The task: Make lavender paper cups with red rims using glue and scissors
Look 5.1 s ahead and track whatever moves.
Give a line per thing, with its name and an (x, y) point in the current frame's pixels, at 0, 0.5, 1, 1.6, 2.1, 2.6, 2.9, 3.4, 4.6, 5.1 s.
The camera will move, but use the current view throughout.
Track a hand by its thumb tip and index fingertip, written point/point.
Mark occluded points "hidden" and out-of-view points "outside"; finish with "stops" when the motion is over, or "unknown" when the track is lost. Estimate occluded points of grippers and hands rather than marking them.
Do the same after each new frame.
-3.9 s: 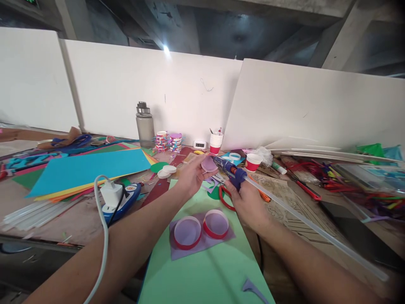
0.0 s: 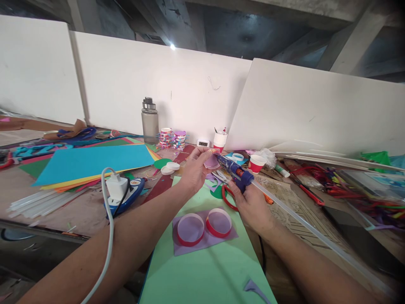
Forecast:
small lavender paper cup with red rim: (211, 160) (209, 159) (209, 161) (211, 159) (209, 161) (211, 159) (211, 159) (212, 160) (205, 150) (207, 153)

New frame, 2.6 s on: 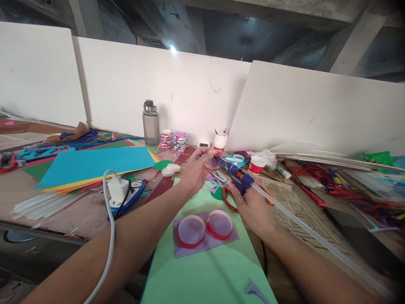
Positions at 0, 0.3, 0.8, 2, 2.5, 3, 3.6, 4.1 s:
blue hot glue gun: (239, 177) (240, 176) (237, 174) (246, 172) stops
small lavender paper cup with red rim: (211, 160) (211, 160) (213, 162) (205, 152) (207, 154) stops
left hand: (218, 153)/(212, 152) (212, 150)/(211, 152) (213, 152)/(214, 151) (216, 153)/(208, 148) (218, 156)/(212, 151) (218, 158)/(213, 153) (220, 160)/(213, 153) (221, 163)/(215, 155)
right hand: (229, 182)/(230, 173) (230, 182)/(229, 175) (228, 179)/(229, 175) (235, 179)/(235, 182) (235, 178)/(234, 177) (235, 179)/(233, 176) stops

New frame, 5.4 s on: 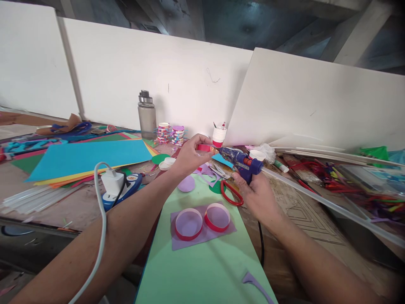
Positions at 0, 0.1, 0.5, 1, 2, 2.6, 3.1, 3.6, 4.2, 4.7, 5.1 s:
blue hot glue gun: (244, 162) (244, 162) (243, 164) (243, 163) (247, 158) (269, 174) (282, 183) (283, 188) stops
small lavender paper cup with red rim: (205, 148) (205, 148) (207, 151) (207, 150) (203, 143) (204, 144) (214, 151) (218, 154) (224, 160) (222, 169) (224, 172)
left hand: (216, 154)/(210, 145) (216, 154)/(210, 145) (214, 157)/(212, 148) (214, 155)/(211, 147) (212, 146)/(205, 141) (213, 147)/(204, 142) (222, 154)/(213, 150) (223, 157)/(215, 152) (229, 164)/(219, 158) (228, 160)/(222, 158) (229, 160)/(226, 162)
right hand: (233, 172)/(232, 164) (234, 171)/(232, 165) (232, 173)/(230, 169) (232, 172)/(230, 166) (236, 169)/(237, 171) unknown

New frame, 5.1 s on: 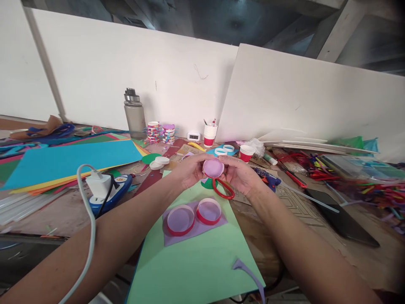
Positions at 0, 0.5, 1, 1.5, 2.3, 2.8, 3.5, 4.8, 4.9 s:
small lavender paper cup with red rim: (213, 168) (214, 168) (214, 168) (214, 169) (217, 153) (216, 155) (213, 167) (213, 171) (213, 171)
left hand: (218, 156)/(215, 159) (216, 156)/(212, 159) (216, 157)/(213, 159) (216, 157)/(212, 159) (216, 154)/(210, 143) (219, 155)/(212, 143) (218, 157)/(210, 152) (221, 160)/(209, 157) (221, 161)/(209, 158)

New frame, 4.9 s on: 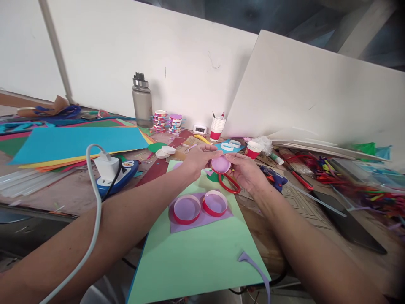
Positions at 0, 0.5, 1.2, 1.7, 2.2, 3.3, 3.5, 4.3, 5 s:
small lavender paper cup with red rim: (220, 163) (225, 158) (222, 156) (221, 155) (222, 153) (224, 154) (222, 153) (220, 153) (219, 155)
left hand: (231, 153)/(217, 150) (217, 142)/(214, 151) (229, 147)/(228, 149) (226, 141)/(225, 147) (227, 140)/(226, 148) (230, 145)/(226, 150) (226, 143)/(226, 149) (227, 144)/(226, 144) (227, 144)/(224, 146)
right hand: (223, 154)/(225, 155) (228, 149)/(231, 150) (228, 151)/(230, 148) (227, 151)/(227, 148) (230, 151)/(231, 147) (229, 149)/(229, 148) (232, 147)/(231, 147) (226, 152)/(228, 148) (225, 152)/(228, 149)

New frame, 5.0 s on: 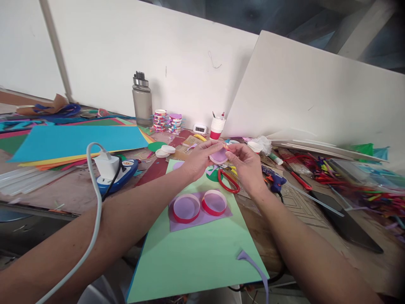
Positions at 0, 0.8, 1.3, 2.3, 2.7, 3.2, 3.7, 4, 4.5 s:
small lavender paper cup with red rim: (219, 155) (218, 157) (218, 155) (219, 155) (202, 136) (198, 135) (193, 136) (196, 137) (213, 149)
lavender paper offcut: (209, 168) (209, 168) (209, 168) (209, 168) (209, 168) (209, 164) (216, 251) hidden hidden
left hand: (226, 144)/(224, 146) (226, 147)/(222, 142) (222, 142)/(217, 138) (229, 146)/(226, 150) (209, 124)/(207, 129) (204, 125)/(200, 129) (198, 123)/(194, 129) (201, 126)/(197, 130) (219, 140)/(222, 137)
right hand: (224, 152)/(227, 149) (222, 154)/(226, 152) (223, 154)/(227, 152) (224, 152)/(226, 151) (216, 158)/(219, 155) (208, 169)/(207, 171) (252, 191)/(226, 191) (223, 157)/(220, 161) (234, 144)/(232, 148)

